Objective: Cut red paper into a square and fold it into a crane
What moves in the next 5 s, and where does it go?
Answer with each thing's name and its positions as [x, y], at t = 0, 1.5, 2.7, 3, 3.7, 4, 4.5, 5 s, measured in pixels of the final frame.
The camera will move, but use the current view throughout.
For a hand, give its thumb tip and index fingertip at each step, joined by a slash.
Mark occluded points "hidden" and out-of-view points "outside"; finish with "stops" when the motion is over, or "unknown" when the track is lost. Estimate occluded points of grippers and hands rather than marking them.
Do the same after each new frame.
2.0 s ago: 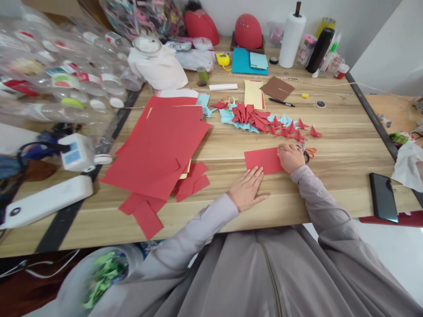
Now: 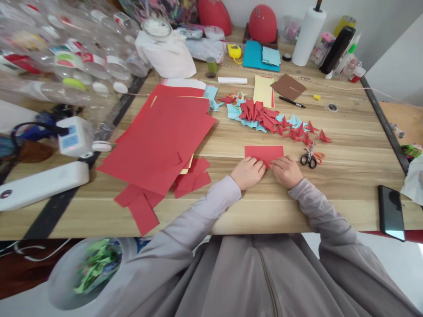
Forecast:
small red paper square: [264, 155] [260, 156] [265, 155] [269, 151] [262, 157] [260, 157] [258, 157] [253, 152]
left hand: [264, 170]/[263, 168] [263, 168]/[265, 167] [256, 162]/[257, 162] [242, 152]/[245, 153] [264, 171]/[265, 169] [262, 171]/[262, 170] [263, 171]/[264, 169] [254, 164]/[258, 161]
right hand: [271, 169]/[268, 167] [273, 169]/[266, 167] [279, 166]/[274, 165] [287, 160]/[282, 157] [271, 172]/[264, 172] [273, 170]/[269, 169] [275, 169]/[268, 168] [285, 161]/[281, 159]

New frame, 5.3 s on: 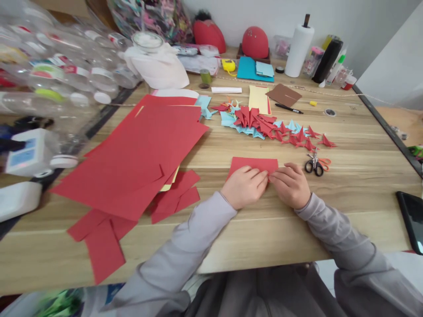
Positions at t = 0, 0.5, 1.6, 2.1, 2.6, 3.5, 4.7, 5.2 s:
small red paper square: [254, 166] [266, 162] [262, 162] [257, 161] [262, 164] [255, 162] [266, 184] [266, 189]
left hand: [267, 183]/[267, 179] [249, 170]/[252, 167] [263, 177]/[264, 177] [249, 170]/[257, 170] [250, 170]/[257, 170] [258, 163]/[256, 156] [274, 179]/[271, 170] [274, 184]/[272, 175]
right hand: [274, 180]/[268, 182] [285, 169]/[282, 170] [272, 177]/[264, 177] [286, 168]/[282, 169] [282, 172]/[276, 169] [279, 171]/[277, 174] [280, 169]/[281, 174] [290, 162]/[289, 171]

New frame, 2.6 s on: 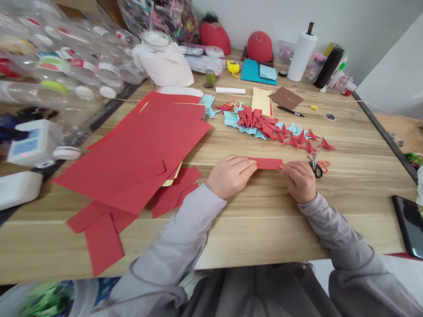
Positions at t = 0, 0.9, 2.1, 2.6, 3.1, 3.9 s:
small red paper square: [263, 164] [257, 161] [267, 183] [267, 188] [273, 167] [261, 169]
left hand: [251, 169]/[258, 169] [261, 161]/[258, 156] [275, 177]/[272, 170] [275, 183]/[272, 174] [261, 167]/[248, 143] [272, 185]/[282, 181]
right hand: [283, 172]/[277, 169] [280, 170]/[277, 174] [281, 168]/[282, 174] [291, 162]/[289, 171] [292, 169]/[286, 165] [284, 184]/[275, 180]

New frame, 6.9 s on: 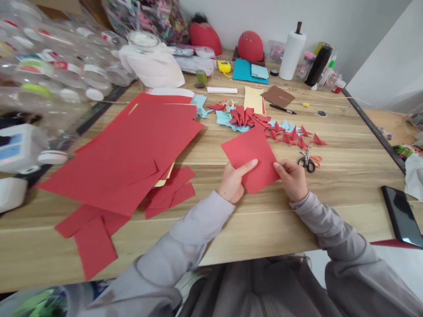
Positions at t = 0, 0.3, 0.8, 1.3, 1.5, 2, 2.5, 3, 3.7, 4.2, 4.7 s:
small red paper square: [252, 159] [252, 161] [245, 158] [246, 160] [246, 160] [247, 161] [246, 161] [245, 159] [238, 154] [239, 155] [242, 159]
black-handled scissors: [307, 160] [307, 160] [305, 162] [304, 169] stops
orange-handled scissors: [314, 159] [314, 159] [314, 159] [314, 159] [314, 159] [312, 159] [316, 161] [288, 156] [278, 166] [275, 167] [276, 171]
left hand: [259, 159]/[254, 148] [257, 159]/[253, 153] [246, 154]/[248, 149] [248, 156]/[250, 151] [249, 158]/[249, 152] [250, 159]/[249, 152] [249, 160]/[249, 153] [248, 158]/[248, 151] [238, 152]/[239, 149] [240, 153]/[240, 150] [246, 156]/[244, 150]
right hand: [275, 163]/[271, 166] [275, 162]/[275, 173] [304, 164]/[309, 158] [309, 176]/[308, 171] [310, 174]/[306, 169] [316, 163]/[312, 160] [321, 167]/[316, 159] [283, 166]/[281, 159] [290, 173]/[273, 180] [289, 174]/[271, 185] [287, 171]/[264, 164]

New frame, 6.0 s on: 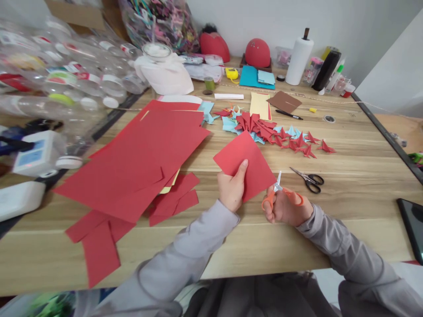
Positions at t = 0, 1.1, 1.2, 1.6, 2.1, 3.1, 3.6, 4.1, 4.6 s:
small red paper square: [245, 166] [245, 163] [244, 163] [243, 162] [240, 161] [242, 157] [246, 160] stops
left hand: [246, 162]/[243, 159] [241, 159]/[238, 161] [240, 159]/[238, 160] [239, 158]/[236, 158] [238, 157]/[234, 155] [251, 163]/[246, 154] [251, 164]/[248, 165] stops
right hand: [292, 194]/[272, 199] [296, 186]/[272, 194] [296, 186]/[272, 194] [299, 184]/[274, 193] [299, 186]/[275, 193] [297, 192]/[275, 196] [298, 189]/[273, 198] [302, 185]/[275, 194] [301, 186]/[277, 197]

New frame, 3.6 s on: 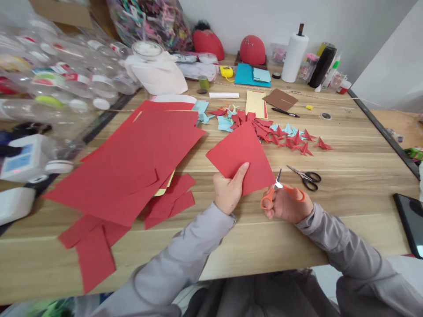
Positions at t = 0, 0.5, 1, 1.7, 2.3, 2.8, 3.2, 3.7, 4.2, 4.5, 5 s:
small red paper square: [242, 159] [241, 159] [242, 160] [247, 165] [245, 169] [246, 171] [245, 169] [245, 168] [245, 168] [247, 170] [248, 171]
left hand: [247, 164]/[244, 165] [245, 162]/[241, 164] [247, 164]/[244, 162] [254, 167]/[251, 162] [252, 168]/[247, 156] [250, 166]/[244, 162] [246, 164]/[241, 160] [246, 164]/[241, 159] [246, 163]/[241, 160] [249, 165]/[244, 159] [249, 165]/[244, 161]
right hand: [294, 187]/[269, 197] [298, 183]/[272, 193] [297, 185]/[273, 196] [294, 186]/[272, 190] [293, 193]/[264, 182] [296, 185]/[272, 201] [297, 184]/[274, 201] [297, 184]/[271, 190] [297, 185]/[272, 188] [300, 183]/[275, 195] [298, 183]/[274, 191]

